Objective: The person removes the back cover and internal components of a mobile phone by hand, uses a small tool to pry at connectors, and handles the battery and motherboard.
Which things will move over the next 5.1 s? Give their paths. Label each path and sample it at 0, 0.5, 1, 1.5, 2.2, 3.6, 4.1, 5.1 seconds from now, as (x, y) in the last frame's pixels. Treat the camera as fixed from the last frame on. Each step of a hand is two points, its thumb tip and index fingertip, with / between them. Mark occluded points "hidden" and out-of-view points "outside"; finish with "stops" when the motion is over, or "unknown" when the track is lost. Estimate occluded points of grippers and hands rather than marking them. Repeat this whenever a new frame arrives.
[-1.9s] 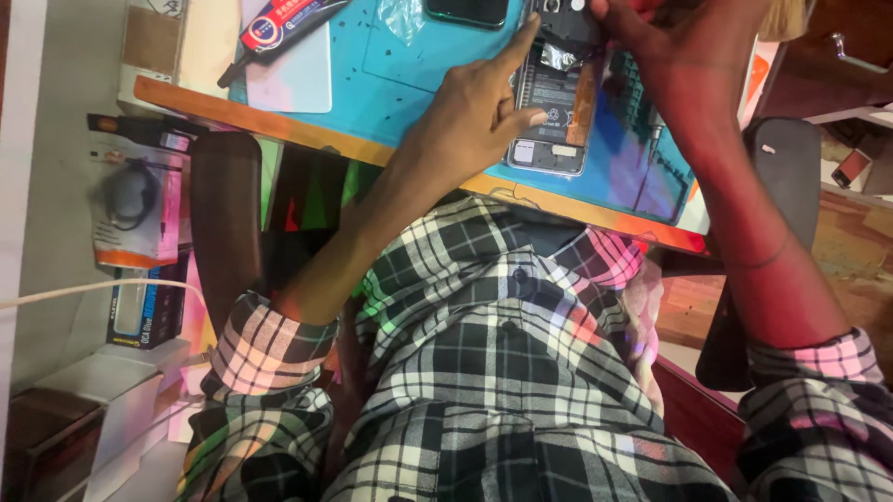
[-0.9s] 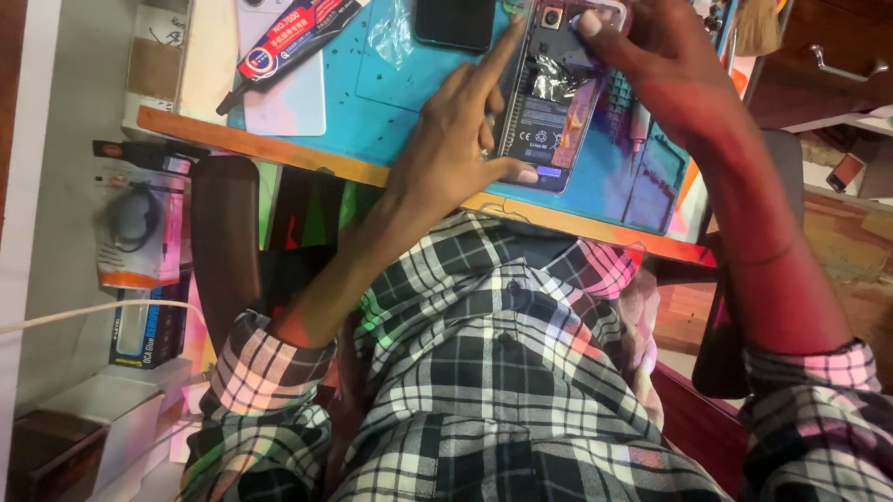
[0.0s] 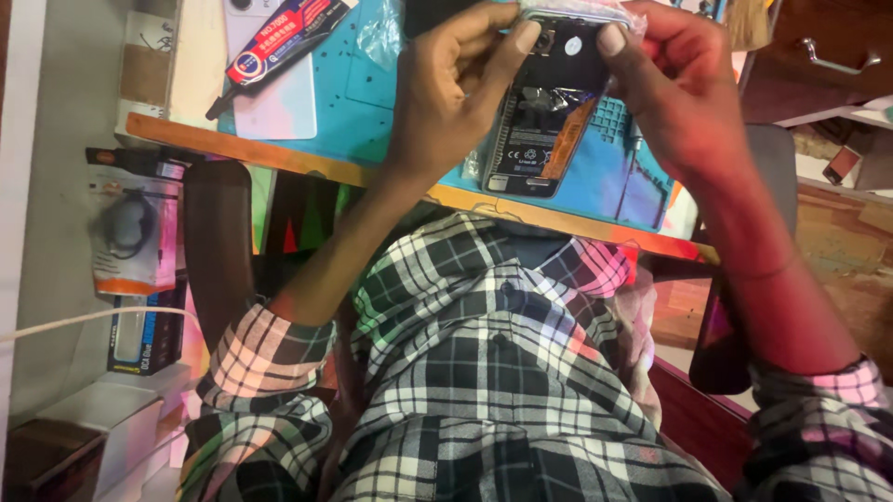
opened smartphone with exposed battery: (550, 103) (555, 113) (554, 118) (551, 118) (554, 115) (549, 114) (543, 122) (529, 113)
left hand: (525, 40)/(528, 16) (547, 56)/(540, 26) (533, 69)/(530, 30) (524, 85)/(529, 29) (521, 86)/(527, 27) (524, 98)/(522, 44) (525, 68)/(527, 73) (498, 57)/(498, 72)
right hand: (605, 32)/(589, 33) (612, 50)/(611, 52) (590, 52)/(597, 62) (590, 52)/(597, 53) (593, 46)/(598, 48) (545, 55)/(567, 29) (541, 80)/(570, 58) (603, 61)/(587, 80)

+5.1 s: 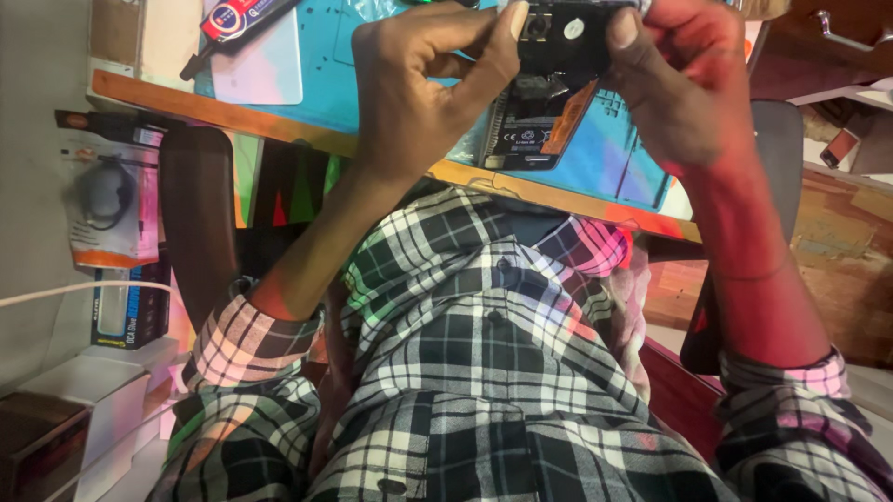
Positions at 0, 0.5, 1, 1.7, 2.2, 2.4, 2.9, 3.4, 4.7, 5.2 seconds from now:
left hand: (518, 15)/(516, 33) (530, 22)/(522, 36) (541, 4)/(516, 34) (520, 46)/outside (519, 43)/(496, 47) (520, 40)/(500, 28) (507, 33)/(463, 49) (516, 3)/(514, 34) (535, 160)/(553, 60) (517, 162)/(551, 75)
right hand: (630, 25)/(611, 47) (614, 16)/(620, 74) (609, 47)/(588, 40) (601, 16)/(589, 49) (605, 18)/(583, 24) (570, 31)/(589, 18) (587, 23)/(610, 41) (610, 27)/(609, 19) (603, 5)/outside (578, 23)/(593, 24)

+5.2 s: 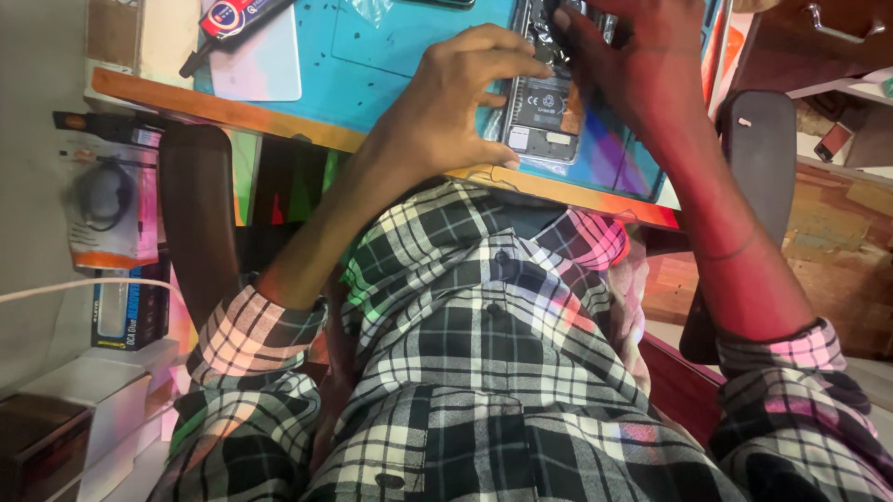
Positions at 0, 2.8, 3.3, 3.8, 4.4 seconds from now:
opened smartphone with exposed battery: (551, 70) (569, 59) stops
small silver screwdriver: hidden (422, 3) (390, 11) outside (571, 4)
right hand: (574, 21)/(589, 22) outside (393, 12)/outside outside (588, 18)/outside

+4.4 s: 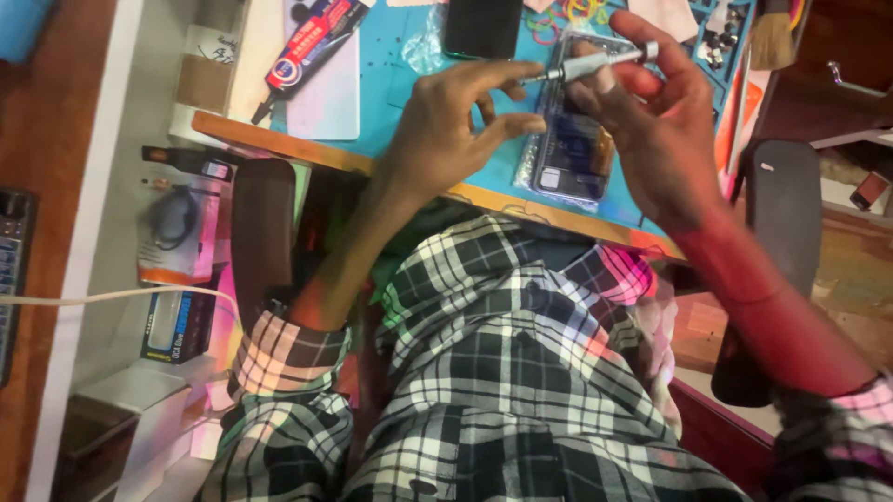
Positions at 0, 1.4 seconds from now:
small silver screwdriver: (589, 64) (612, 81)
left hand: (539, 124)/(533, 67) (545, 113)/(544, 100)
right hand: (604, 76)/(616, 19) (618, 87)/(662, 23)

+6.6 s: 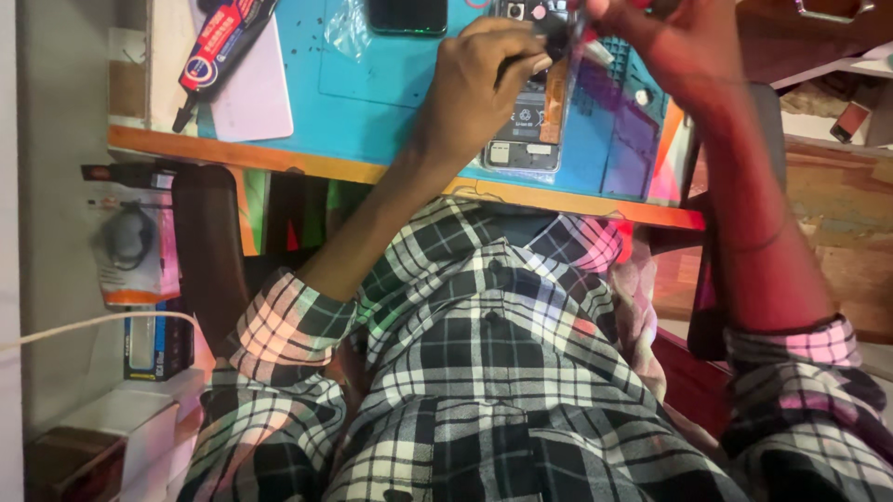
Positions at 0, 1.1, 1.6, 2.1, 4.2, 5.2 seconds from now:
left hand: (544, 58)/(540, 45) (533, 64)/(542, 47) (513, 79)/(550, 46) (510, 73)/(553, 35) (513, 73)/(556, 20) (512, 70)/(547, 33)

